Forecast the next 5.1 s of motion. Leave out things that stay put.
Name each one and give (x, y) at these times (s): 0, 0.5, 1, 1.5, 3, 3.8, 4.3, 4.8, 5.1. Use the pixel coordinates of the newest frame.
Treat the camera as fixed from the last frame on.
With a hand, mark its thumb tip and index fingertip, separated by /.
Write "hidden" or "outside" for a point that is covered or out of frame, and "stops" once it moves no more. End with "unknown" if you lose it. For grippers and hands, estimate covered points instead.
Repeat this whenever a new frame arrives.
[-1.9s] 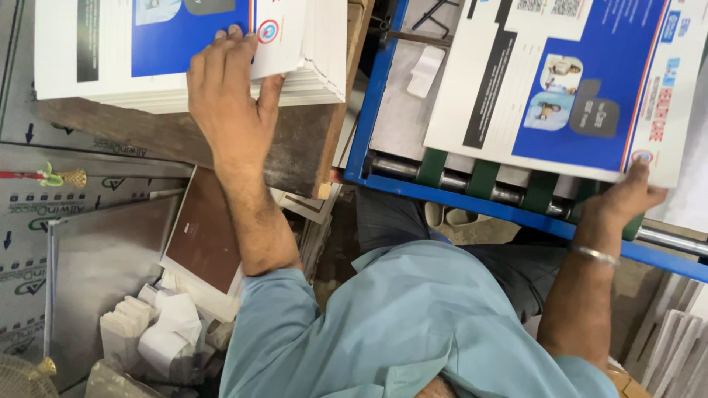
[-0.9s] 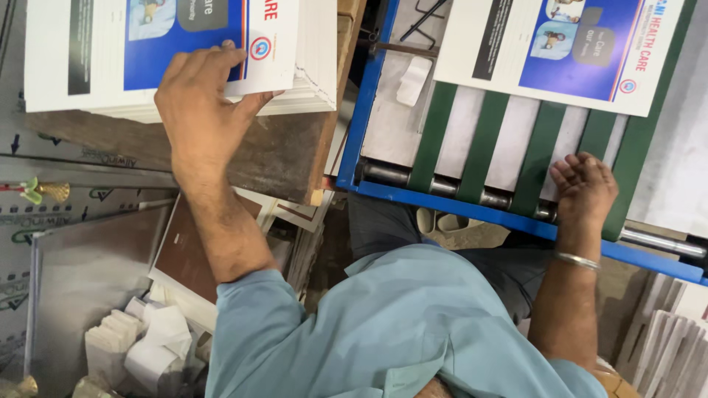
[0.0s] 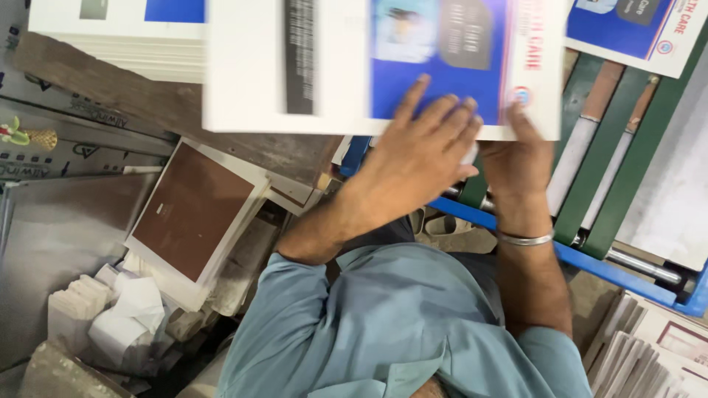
blue and white printed health care sheet: (382, 61) (571, 77) (563, 97) (571, 97) outside outside hidden hidden hidden
blue and white printed health care sheet: (122, 17) (173, 25) (170, 19) outside outside (553, 7) (600, 66) (591, 57) (620, 39)
left hand: (460, 163)/(464, 113) (316, 54)/(297, 6) (302, 47)/(289, 9) (306, 37)/(291, 13) outside (321, 75)/(303, 23) (286, 63)/(279, 28) (282, 56)/(268, 28) (280, 59)/(268, 30)
right hand: (520, 104)/(522, 76) (628, 154)/(643, 146) (610, 196)/(625, 196) (610, 191)/(625, 184) (542, 152)/(537, 157) (578, 128)/(594, 119) (608, 191)/(622, 194) (583, 205)/(598, 197) (603, 174)/(616, 164)

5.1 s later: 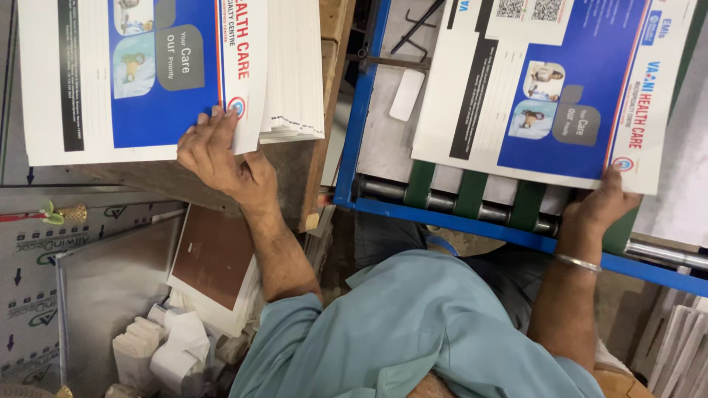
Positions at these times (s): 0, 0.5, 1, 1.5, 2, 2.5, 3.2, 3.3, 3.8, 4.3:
blue and white printed health care sheet: (559, 72) (540, 70) (540, 70) (540, 70) (540, 70) hidden hidden hidden hidden hidden
blue and white printed health care sheet: (138, 66) (145, 85) (136, 99) (146, 88) (303, 96) (553, 60) (543, 86) (543, 80) (552, 58) (544, 44)
blue and white printed health care sheet: hidden hidden hidden hidden (67, 128) (125, 115) (133, 106) (132, 107) (131, 110) (126, 109)
left hand: (246, 138)/(231, 112) (263, 137)/(234, 112) (246, 139)/(219, 109) (244, 133)/(224, 101) (402, 169)/(393, 130) (281, 132)/(239, 88) (238, 107)/(229, 91) (248, 112)/(234, 91) (265, 100)/(239, 83) (241, 103)/(221, 77)
right hand: (612, 161)/(626, 147) (609, 153)/(604, 148) (578, 191)/(572, 187) (561, 179)/(553, 173) (458, 166)/(442, 135) (614, 137)/(636, 121) (597, 186)/(616, 175) (600, 177)/(619, 165) (614, 125)/(613, 113) (603, 128)/(599, 125)

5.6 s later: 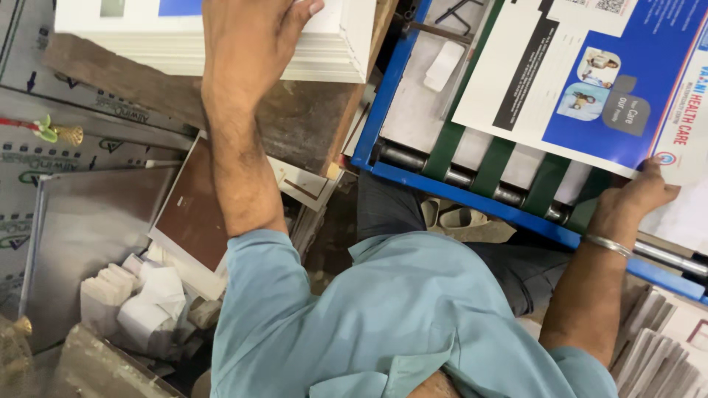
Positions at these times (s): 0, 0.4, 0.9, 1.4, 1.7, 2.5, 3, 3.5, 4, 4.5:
blue and white printed health care sheet: (592, 72) (590, 83) (596, 96) (607, 64) (632, 51) (632, 51) hidden hidden hidden hidden
blue and white printed health care sheet: hidden (193, 14) outside outside outside (378, 48) (591, 70) (592, 80) (577, 91) (584, 89)
blue and white printed health care sheet: hidden hidden hidden hidden hidden (124, 1) (186, 3) (186, 12) (184, 6) outside
right hand: (654, 156)/(666, 142) (641, 168)/(655, 158) (617, 199)/(632, 195) (628, 154)/(639, 145) (622, 161)/(619, 154) (508, 95)/(500, 73) (651, 134)/(673, 120) (644, 168)/(660, 161) (627, 186)/(642, 177) (624, 183)/(639, 178)

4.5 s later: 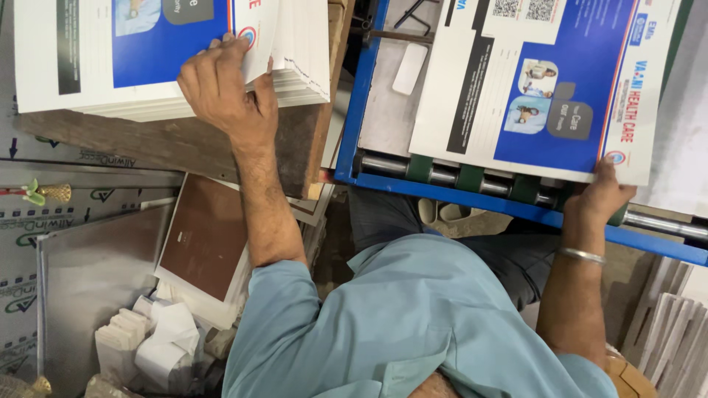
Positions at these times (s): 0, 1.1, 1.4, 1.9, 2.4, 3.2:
blue and white printed health care sheet: (548, 72) (578, 33) (578, 33) hidden hidden hidden
blue and white printed health care sheet: (138, 46) outside (321, 31) (540, 45) (551, 58) (532, 77)
blue and white printed health care sheet: hidden outside outside outside outside (116, 50)
left hand: (269, 64)/(245, 40) (178, 32)/(176, 14) (408, 129)/(415, 86) (265, 74)/(239, 36) (255, 86)/(237, 54) (241, 73)/(220, 44)
right hand: (608, 156)/(623, 148) (544, 108)/(538, 96) (441, 102)/(430, 74) (604, 103)/(623, 92) (613, 140)/(632, 141) (600, 182)/(616, 172)

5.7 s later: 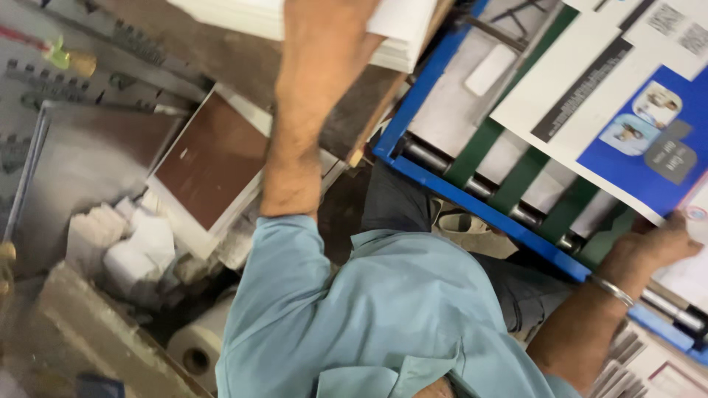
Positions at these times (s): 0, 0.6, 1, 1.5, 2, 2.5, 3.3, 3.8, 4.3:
blue and white printed health care sheet: (625, 94) (637, 138) (656, 144) (684, 123) (694, 94) (694, 94) hidden hidden hidden
blue and white printed health care sheet: hidden outside outside outside outside (372, 9) (649, 111) (636, 120) (614, 141)
left hand: (386, 28)/outside (394, 10)/outside (393, 17)/outside (392, 22)/outside (384, 20)/outside (479, 76)/(492, 14) (381, 27)/outside (391, 9)/outside (398, 27)/outside
right hand: (679, 204)/(697, 209) (626, 255)/(645, 251) (621, 255)/(637, 252) (650, 214)/(658, 202) (636, 217)/(624, 213) (584, 149)/(568, 117) (686, 210)/(704, 196) (665, 221)/(681, 216) (625, 261)/(645, 259)

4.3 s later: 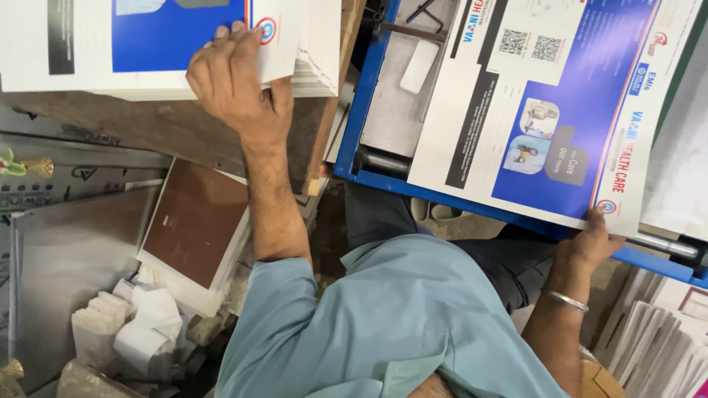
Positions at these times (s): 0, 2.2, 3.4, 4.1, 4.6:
blue and white printed health care sheet: (144, 42) (557, 68) (558, 103) (571, 69) (563, 52)
blue and white printed health care sheet: hidden (144, 38) (162, 11) (168, 12) (151, 12)
left hand: (287, 61)/(255, 29) outside/(440, 393) (282, 56)/(252, 21) (278, 58)/(251, 35) (248, 42)/(222, 13)
right hand: (597, 205)/(616, 197) (628, 153)/(645, 148) (603, 206)/(619, 195) (614, 147)/(615, 136) (597, 167)/(591, 163)

